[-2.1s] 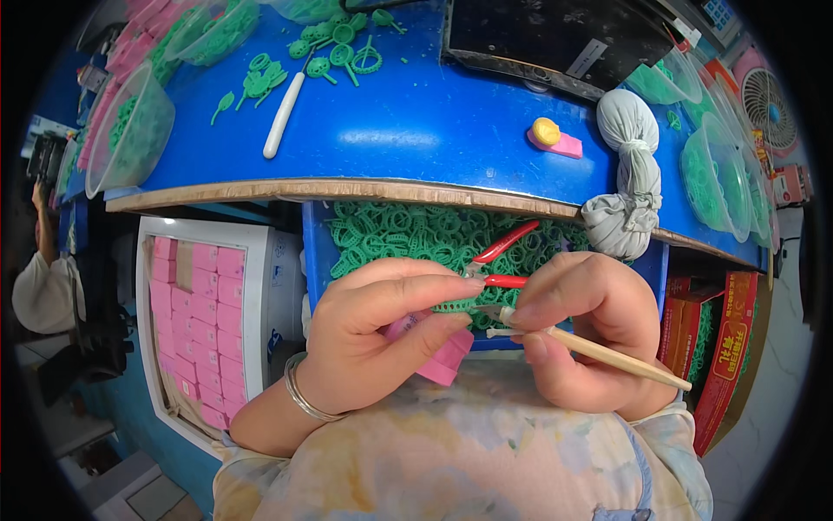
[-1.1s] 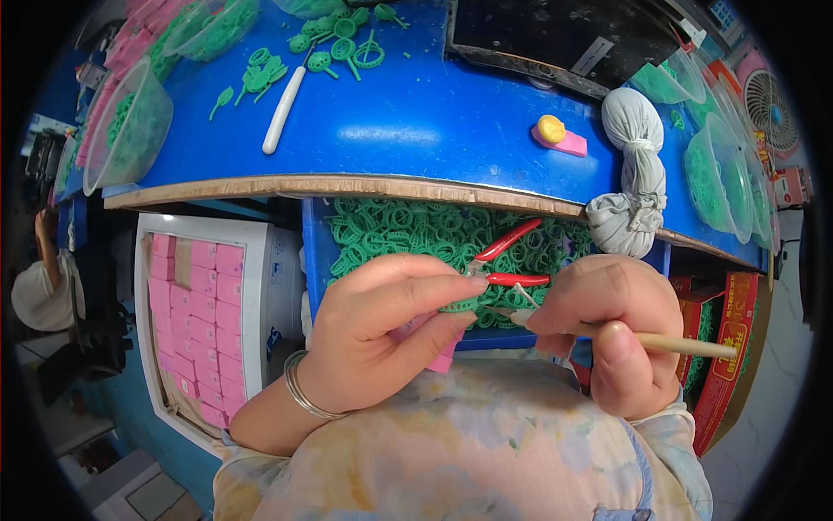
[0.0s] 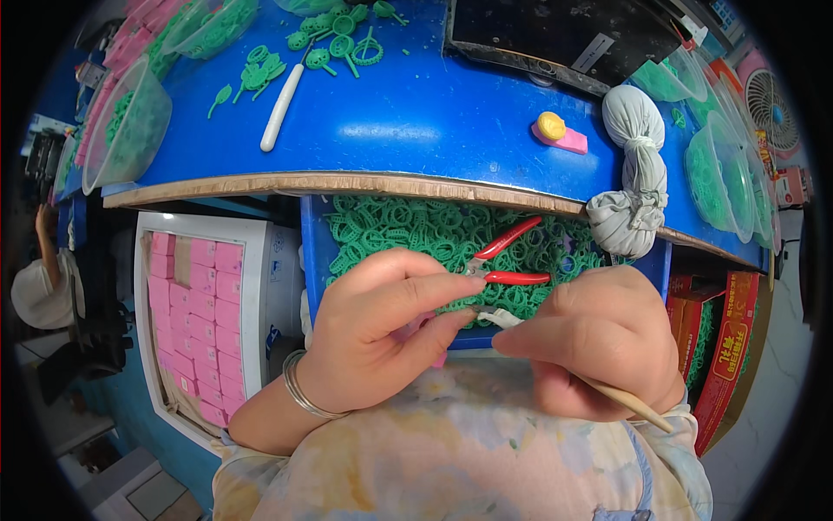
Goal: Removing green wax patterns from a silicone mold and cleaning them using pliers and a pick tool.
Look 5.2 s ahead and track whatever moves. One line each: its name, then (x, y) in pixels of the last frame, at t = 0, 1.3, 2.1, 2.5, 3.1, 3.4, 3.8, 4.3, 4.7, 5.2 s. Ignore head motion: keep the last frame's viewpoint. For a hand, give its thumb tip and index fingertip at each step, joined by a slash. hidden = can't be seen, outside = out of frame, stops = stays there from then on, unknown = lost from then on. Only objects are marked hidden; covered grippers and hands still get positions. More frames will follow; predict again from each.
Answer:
wooden-handled craft knife: (573, 369) (588, 357) (570, 380) (586, 374) (572, 378) (572, 377) (571, 377) (587, 375) (576, 369) (589, 372)
pink silicone mold: (424, 335) (425, 335) (434, 338) (440, 350) (441, 344) (442, 345) (442, 344) (442, 347) (431, 338) (435, 341)
left hand: (447, 324)/(476, 286) (451, 322)/(479, 287) (440, 307)/(470, 277) (453, 317)/(472, 290) stops
right hand: (542, 358)/(519, 341) (552, 353)/(540, 330) (508, 402)/(522, 354) (551, 385)/(543, 346) (505, 401)/(518, 353) (501, 396)/(510, 354) (503, 401)/(518, 356) (514, 383)/(517, 349) (524, 356)/(526, 334) (545, 356)/(546, 335)

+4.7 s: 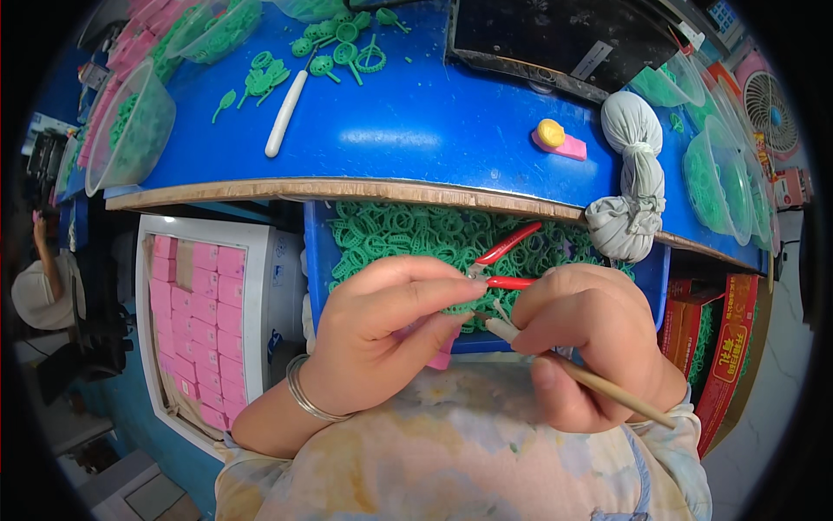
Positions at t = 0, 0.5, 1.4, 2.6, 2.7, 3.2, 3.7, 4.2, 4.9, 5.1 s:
wooden-handled craft knife: (575, 371) (587, 374) (593, 328) (577, 363) (582, 352) (580, 367) (574, 374) (565, 376) stops
right hand: (525, 359)/(526, 338) (545, 359)/(546, 338) (538, 326)/(539, 320) (536, 355)/(525, 337) (536, 352)/(527, 336) (523, 367)/(524, 338) (501, 422)/(513, 347) (490, 422)/(502, 344) (509, 374)/(505, 341) (511, 372)/(507, 343)

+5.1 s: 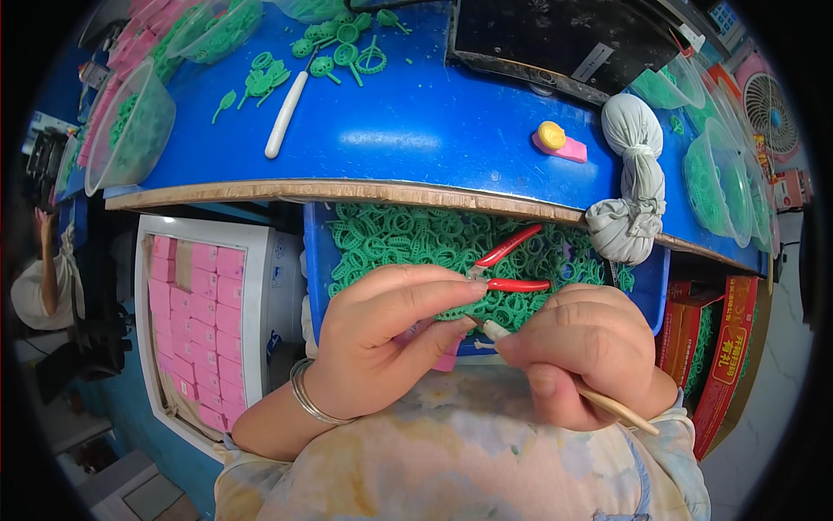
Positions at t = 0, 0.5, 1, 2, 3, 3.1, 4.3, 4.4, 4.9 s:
wooden-handled craft knife: (565, 378) (576, 365) (609, 370) (624, 361) (612, 346) (613, 346) (505, 152) stops
green wax ring: (456, 313) (461, 318) (453, 307) (482, 301) (486, 307) (486, 307) (461, 275) (477, 276) (785, 144)
pink silicone mold: (429, 344) (429, 344) (428, 345) (446, 340) (445, 342) (445, 342) (449, 348) (461, 348) (411, 370)
left hand: (455, 328)/(472, 291) (443, 326)/(479, 293) (450, 332)/(468, 297) (466, 323)/(490, 284) (476, 329)/(492, 291) (476, 330)/(492, 291) (433, 260)/(472, 262) (450, 264)/(482, 264) (404, 404)/(435, 354)
right hand: (511, 374)/(507, 345) (518, 351)/(541, 309) (555, 367)/(563, 345) (561, 356)/(557, 328) (548, 339)/(549, 319) (548, 341)/(548, 319) (493, 321)/(511, 296) (496, 317)/(511, 295) unknown

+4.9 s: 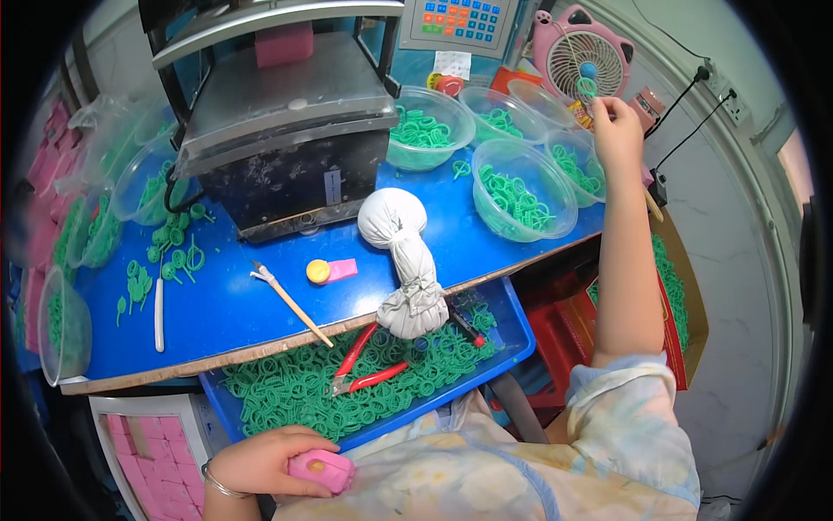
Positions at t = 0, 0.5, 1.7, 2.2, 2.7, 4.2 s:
wooden-handled craft knife: (292, 302) (292, 302) (292, 302) (292, 302) (292, 302) (273, 315)
pink silicone mold: (321, 470) (294, 425) (305, 432) (315, 453) (306, 468) (333, 451)
pink mold insert with yellow knob: (329, 271) (316, 272) (291, 407) (313, 435) hidden hidden
left hand: (329, 496)/(335, 452) (286, 436)/(276, 390) (318, 418)/(305, 387) (314, 448)/(304, 429) (293, 437)/(278, 411) (326, 433)/(303, 393)
right hand: (597, 97)/(603, 104) (337, 277)/(335, 259) (284, 449)/(286, 387) (232, 371)/(254, 397) (250, 428)/(286, 419) (265, 409)/(286, 382)

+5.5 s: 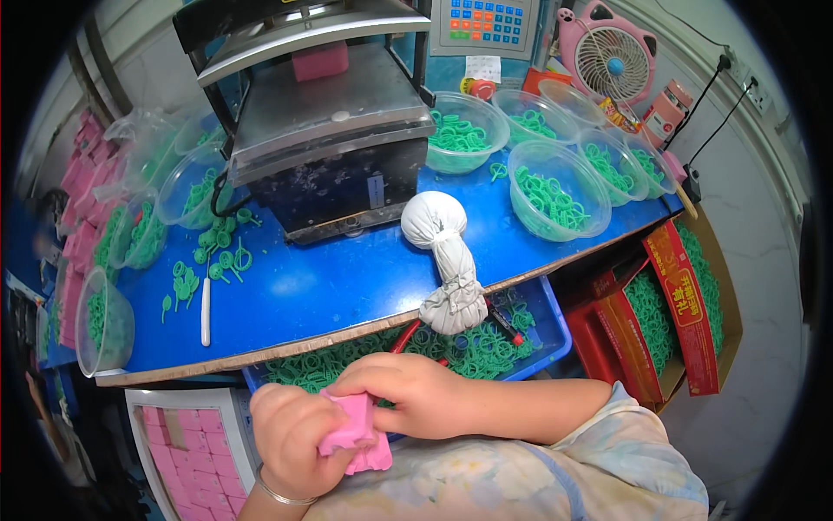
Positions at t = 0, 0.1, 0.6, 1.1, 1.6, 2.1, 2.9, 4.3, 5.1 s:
pink silicone mold: (355, 432) (351, 432) (334, 453) (321, 395) (324, 409) (260, 311) (270, 361) (366, 219) (302, 58)
pink silicone mold: (320, 61) (320, 61) (320, 61) (320, 61) (320, 61) (320, 61) (361, 281) (287, 289) (287, 289)
clear plastic plate: (328, 107) (328, 107) (328, 107) (328, 107) (328, 107) (328, 107) (386, 350) (389, 335) (326, 99)
left hand: (375, 437)/(343, 422) (368, 425)/(331, 400) (339, 448)/(323, 411) (297, 395)/(309, 342) (319, 431)/(304, 370) (281, 331)/(241, 269) (342, 404)/(218, 291) outside (413, 449)/(388, 435)
right hand: (359, 423)/(337, 394) (361, 418)/(339, 388) (361, 447)/(339, 411) (345, 414)/(330, 386) (342, 412)/(334, 355) (362, 326)/(351, 248) (459, 363)/(391, 328) (505, 388)/(413, 334) (438, 98)/(392, 130)

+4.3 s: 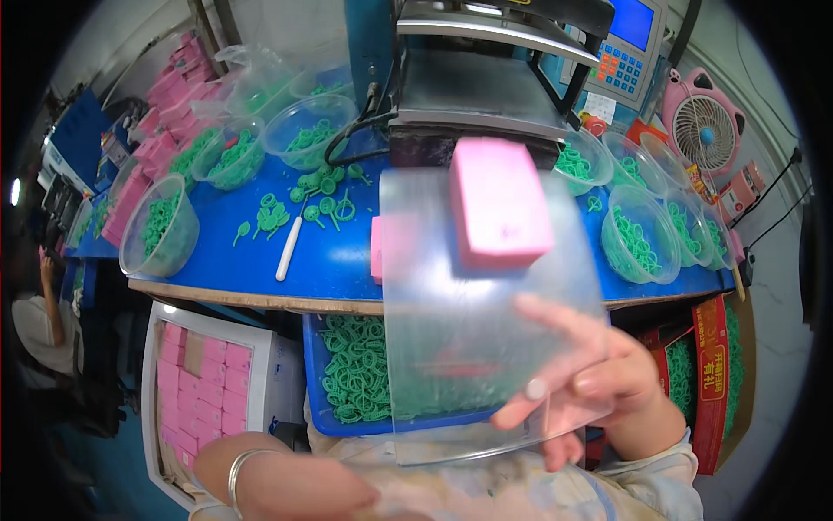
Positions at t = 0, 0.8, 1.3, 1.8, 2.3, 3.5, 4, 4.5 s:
pink silicone mold: (500, 203) (469, 44) hidden hidden hidden hidden hidden hidden
pink silicone mold: (391, 249) (391, 249) (402, 263) (146, 344) (178, 362) hidden hidden hidden
clear plastic plate: (492, 313) (476, 86) (481, 111) hidden hidden hidden hidden hidden
left hand: outside (491, 423)/(469, 405) (417, 300)/(389, 202) (173, 345)/(122, 327) (196, 361)/(168, 358) (380, 344)/(396, 267) unknown
right hand: (579, 385)/(507, 320) (581, 121)/(536, 135) (572, 136)/(538, 164) (600, 126)/(575, 143) (587, 121)/(568, 131) outside/(505, 513) outside/(533, 510) outside

